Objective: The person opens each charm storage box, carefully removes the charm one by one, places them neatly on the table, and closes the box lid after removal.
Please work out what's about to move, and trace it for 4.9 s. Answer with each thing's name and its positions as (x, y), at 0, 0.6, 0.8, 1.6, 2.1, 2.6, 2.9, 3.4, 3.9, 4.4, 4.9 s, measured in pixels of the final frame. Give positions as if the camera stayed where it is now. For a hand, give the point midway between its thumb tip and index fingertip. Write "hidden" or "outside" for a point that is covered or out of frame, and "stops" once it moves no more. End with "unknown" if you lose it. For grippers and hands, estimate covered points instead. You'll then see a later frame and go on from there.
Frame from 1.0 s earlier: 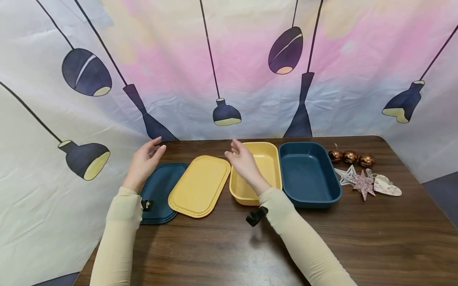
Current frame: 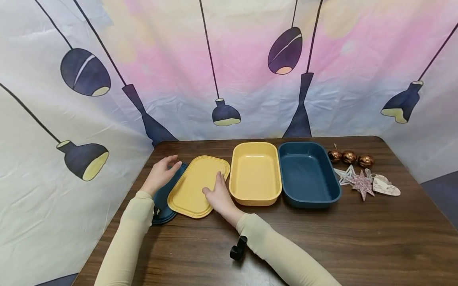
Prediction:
yellow plastic lid: (199, 186) (199, 187) (199, 187) (195, 191) (188, 191) (190, 170) (196, 152) (209, 133) (226, 134) (239, 146) (248, 157)
left hand: (173, 158) (179, 165) (180, 167) (175, 174) (165, 177) (161, 156) (162, 142) (172, 128) (189, 133) (204, 144) (216, 158)
right hand: (207, 178) (210, 182) (210, 181) (210, 183) (206, 179) (210, 160) (217, 146) (235, 131) (250, 134) (263, 144) (267, 153)

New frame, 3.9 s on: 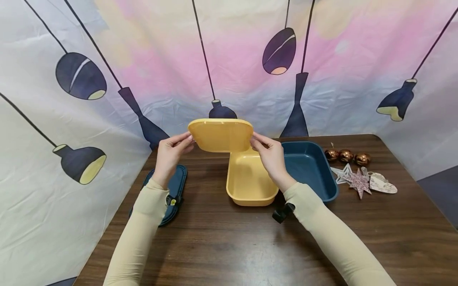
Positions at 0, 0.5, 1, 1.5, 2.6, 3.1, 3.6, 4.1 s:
yellow plastic lid: (221, 135) (235, 146) (244, 158) (249, 167) (253, 171) (253, 171) (245, 172) (236, 172)
yellow storage box: (252, 176) (252, 176) (252, 176) (252, 176) (252, 176) (253, 203) (245, 204) (236, 204)
left hand: (185, 134) (201, 145) (213, 159) (221, 173) (224, 178) (225, 175) (218, 176) (210, 177)
right hand: (245, 135) (260, 144) (263, 154) (266, 164) (267, 171) (268, 172) (260, 174) (251, 174)

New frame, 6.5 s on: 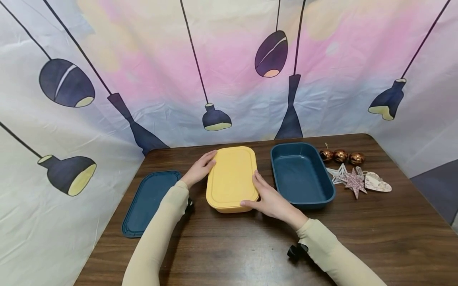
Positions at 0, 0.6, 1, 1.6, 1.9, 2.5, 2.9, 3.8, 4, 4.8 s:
dark teal plastic lid: (150, 201) (150, 201) (150, 201) (150, 201) (150, 201) (153, 204) (155, 204) (173, 210) stops
left hand: (210, 155) (209, 156) (192, 152) (134, 161) (126, 173) (129, 182) (133, 183) (149, 186) (149, 189) (145, 192)

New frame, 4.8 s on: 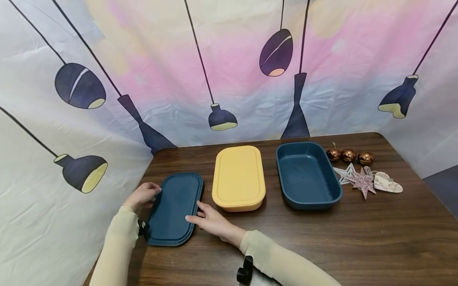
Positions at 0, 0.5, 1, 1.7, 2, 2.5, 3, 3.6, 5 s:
dark teal plastic lid: (175, 209) (170, 201) (173, 189) (202, 157) (223, 144) (245, 136) (263, 140) (288, 145) (307, 169)
left hand: (153, 190) (146, 182) (145, 166) (168, 136) (187, 126) (208, 126) (226, 135) (254, 150) (278, 178)
right hand: (186, 210) (184, 205) (193, 186) (226, 156) (246, 147) (268, 140) (285, 137) (311, 140) (332, 164)

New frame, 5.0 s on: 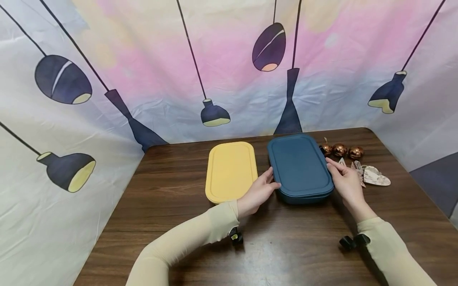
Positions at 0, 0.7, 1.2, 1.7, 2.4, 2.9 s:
dark teal plastic lid: (300, 165) (300, 166) (300, 166) (300, 166) (297, 168) (288, 168)
dark teal storage box: (304, 200) (304, 200) (305, 200) (305, 200) (302, 202) (292, 202)
left hand: (271, 174) (273, 178) (274, 179) (272, 179) (274, 185) (263, 188)
right hand: (324, 160) (323, 162) (321, 163) (320, 164) (319, 167) (309, 168)

